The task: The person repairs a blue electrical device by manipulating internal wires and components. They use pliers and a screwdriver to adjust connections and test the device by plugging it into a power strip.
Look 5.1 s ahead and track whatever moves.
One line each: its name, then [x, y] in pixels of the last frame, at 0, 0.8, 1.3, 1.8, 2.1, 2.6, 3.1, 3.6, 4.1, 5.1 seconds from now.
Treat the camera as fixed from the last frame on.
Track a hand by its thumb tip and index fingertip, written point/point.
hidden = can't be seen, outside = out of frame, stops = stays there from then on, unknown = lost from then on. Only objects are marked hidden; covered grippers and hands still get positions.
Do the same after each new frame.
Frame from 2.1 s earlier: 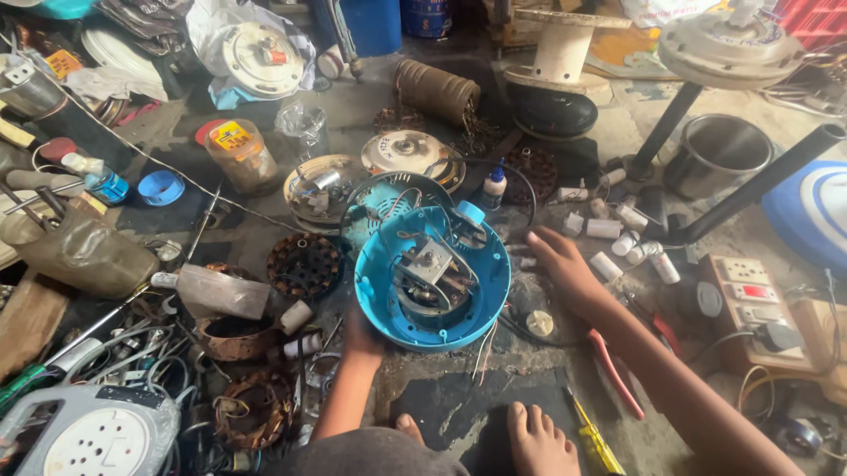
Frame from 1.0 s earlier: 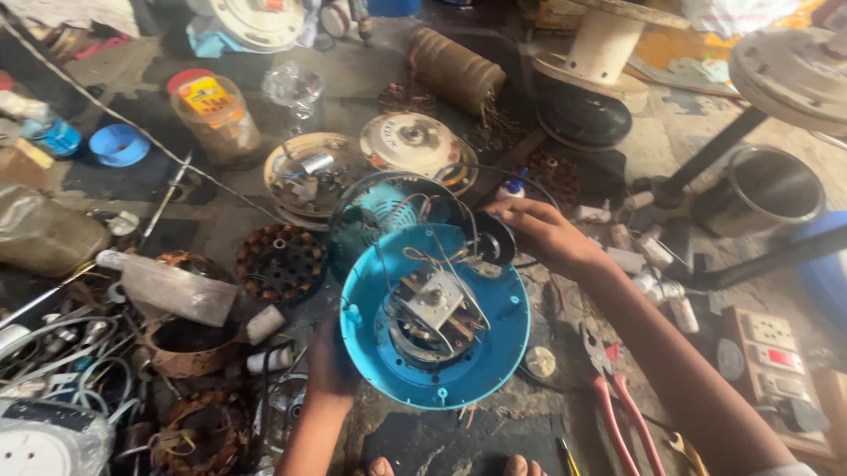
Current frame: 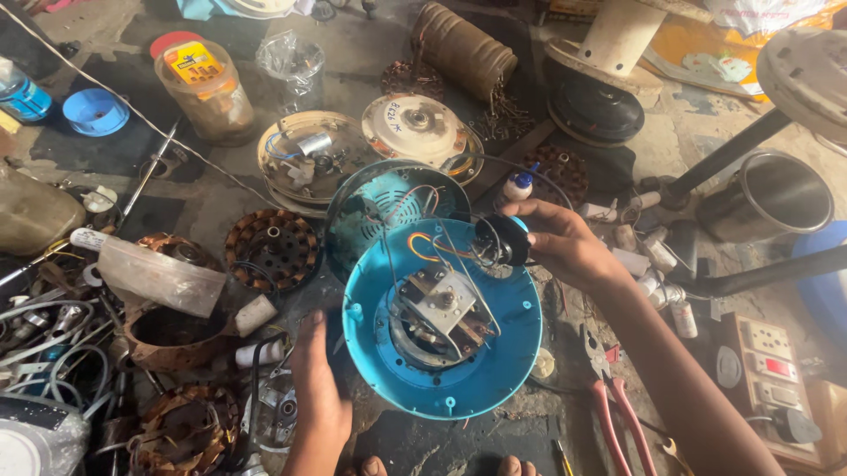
black rotary switch with blue knob: [503, 241] [514, 233] [502, 224] [496, 230] [506, 228] [497, 238] [498, 238] [498, 242] [508, 236] [509, 232]
left hand: [314, 316]/[335, 307] [312, 319]/[329, 313] [312, 322]/[330, 317] [312, 325]/[327, 315] [313, 331]/[325, 316] [311, 331]/[331, 322] [311, 329]/[330, 320] [312, 331]/[332, 322] [310, 334]/[326, 327] [311, 338]/[324, 329]
right hand: [526, 239]/[507, 213] [535, 240]/[515, 213] [527, 207]/[502, 206] [520, 211]/[501, 204] [527, 237]/[512, 209] [521, 255]/[509, 200] [515, 257]/[500, 216] [515, 253]/[505, 217] [528, 247]/[513, 213] [531, 236]/[510, 211]

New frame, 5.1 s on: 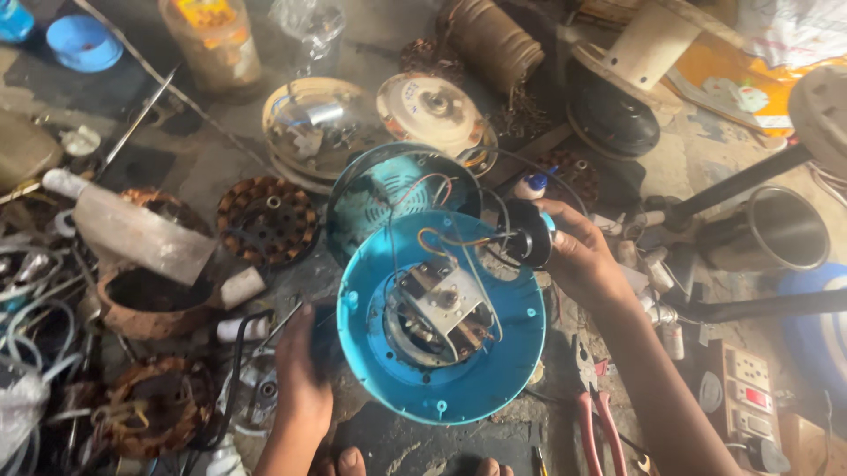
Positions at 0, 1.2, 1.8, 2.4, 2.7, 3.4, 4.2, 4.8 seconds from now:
black rotary switch with blue knob: [528, 233] [509, 242] [505, 241] [506, 253] [539, 230] [514, 243] [514, 249] [512, 240]
left hand: [309, 319]/[322, 312] [297, 323]/[318, 314] [295, 323]/[311, 315] [280, 309]/[297, 296] [272, 313]/[289, 302] [272, 320]/[291, 309] [293, 315]/[309, 303] [283, 318]/[304, 308]
right hand: [553, 239]/[531, 211] [521, 210]/[517, 211] [533, 237]/[508, 216] [531, 248]/[510, 221] [564, 219]/[533, 204] [541, 224]/[520, 211] [539, 233]/[521, 220] [537, 230]/[511, 214]

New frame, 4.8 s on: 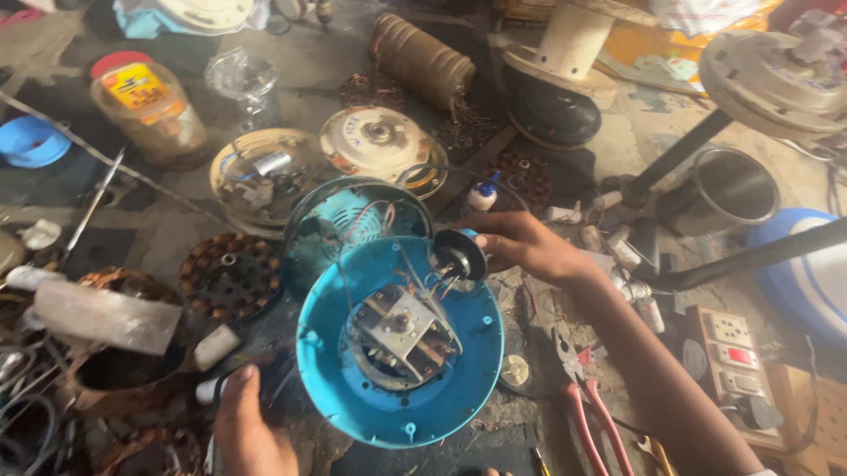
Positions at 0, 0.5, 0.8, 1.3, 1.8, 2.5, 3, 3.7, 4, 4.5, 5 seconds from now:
black rotary switch with blue knob: [458, 255] [457, 262] [461, 266] [454, 267] [456, 259] [458, 257] [451, 253] [448, 260] [449, 263] [454, 264] [448, 274]
left hand: [244, 371]/[266, 357] [245, 372]/[258, 361] [239, 374]/[255, 360] [239, 375]/[261, 360] [241, 374]/[260, 363] [240, 373]/[254, 360] [251, 394]/[257, 381] [425, 232]/[435, 216] [430, 253]/[435, 239] [433, 236]/[432, 234] [437, 240]/[438, 237]
right hand: [477, 243]/[456, 229] [478, 262]/[455, 232] [494, 274]/[469, 235] [483, 272]/[465, 235] [485, 265]/[465, 231] [478, 265]/[461, 234] [469, 261]/[451, 227] [470, 267]/[452, 232] [469, 267]/[451, 233] [469, 264]/[451, 238] [465, 254]/[452, 238]

